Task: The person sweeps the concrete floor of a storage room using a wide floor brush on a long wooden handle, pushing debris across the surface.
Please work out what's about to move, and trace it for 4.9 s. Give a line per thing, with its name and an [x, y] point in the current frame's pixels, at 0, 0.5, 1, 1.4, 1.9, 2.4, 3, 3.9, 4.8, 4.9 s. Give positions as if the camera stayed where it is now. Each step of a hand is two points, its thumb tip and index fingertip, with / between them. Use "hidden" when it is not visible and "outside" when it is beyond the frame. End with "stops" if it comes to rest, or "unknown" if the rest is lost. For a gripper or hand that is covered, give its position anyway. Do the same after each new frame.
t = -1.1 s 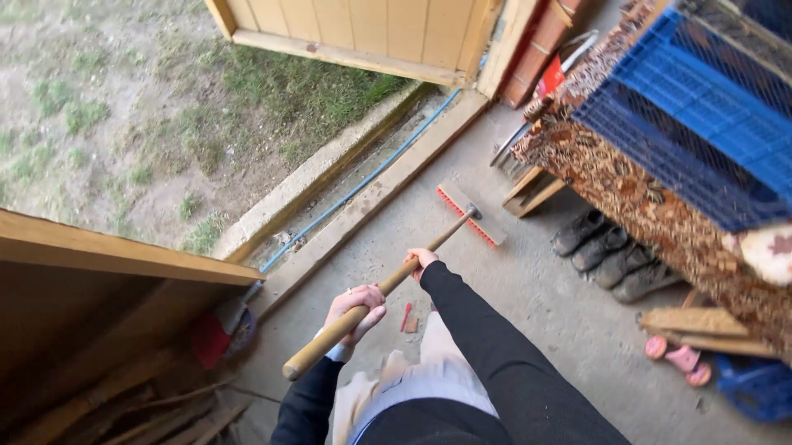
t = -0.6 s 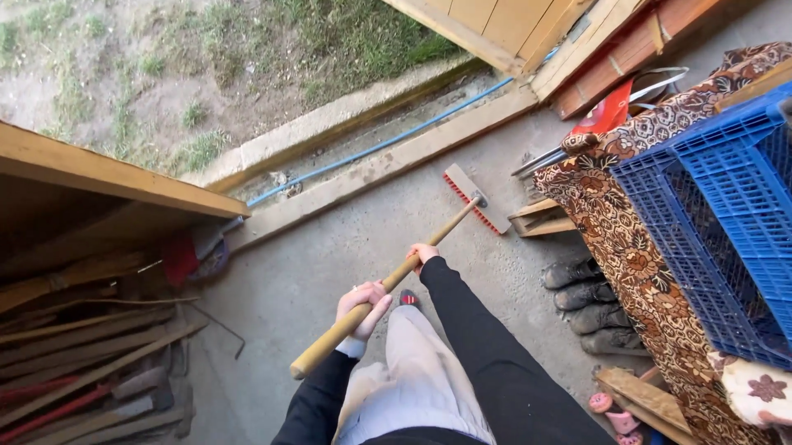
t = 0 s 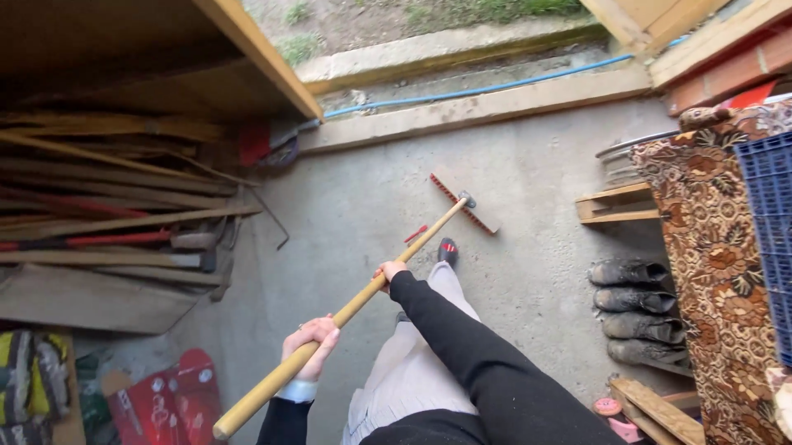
wide floor brush with long wooden handle: [402, 260] [374, 302] [419, 252] [435, 261] [446, 349] [431, 372] [346, 308] [445, 406] [454, 371] [456, 355]
left hand: [337, 332]/[325, 353] [288, 403]/[284, 422] [397, 321]/[392, 337] [438, 332]/[437, 350] outside outside [368, 378]/[373, 390] outside outside outside
right hand: [381, 269]/[384, 266] [359, 303]/[363, 301] [412, 243]/[417, 239] [428, 254]/[429, 251] [443, 357]/[440, 356] [427, 371]/[426, 370] [348, 302]/[352, 298] [452, 402]/[450, 399] [445, 359]/[445, 361] [446, 342]/[444, 345]

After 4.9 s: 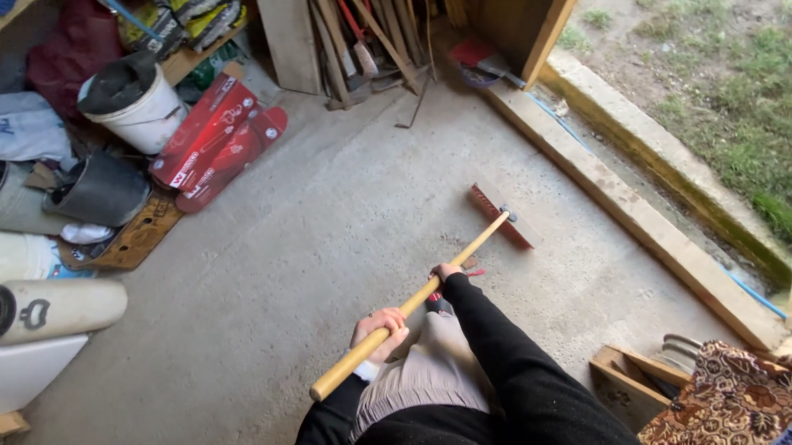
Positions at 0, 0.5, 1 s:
wide floor brush with long wooden handle: [445, 271] [413, 287] [397, 269]
left hand: [407, 328]/[395, 339] [354, 341]/[338, 353] [339, 314]/[327, 329]
right hand: [435, 275]/[433, 274] [398, 289]/[398, 289] [387, 264]/[394, 267]

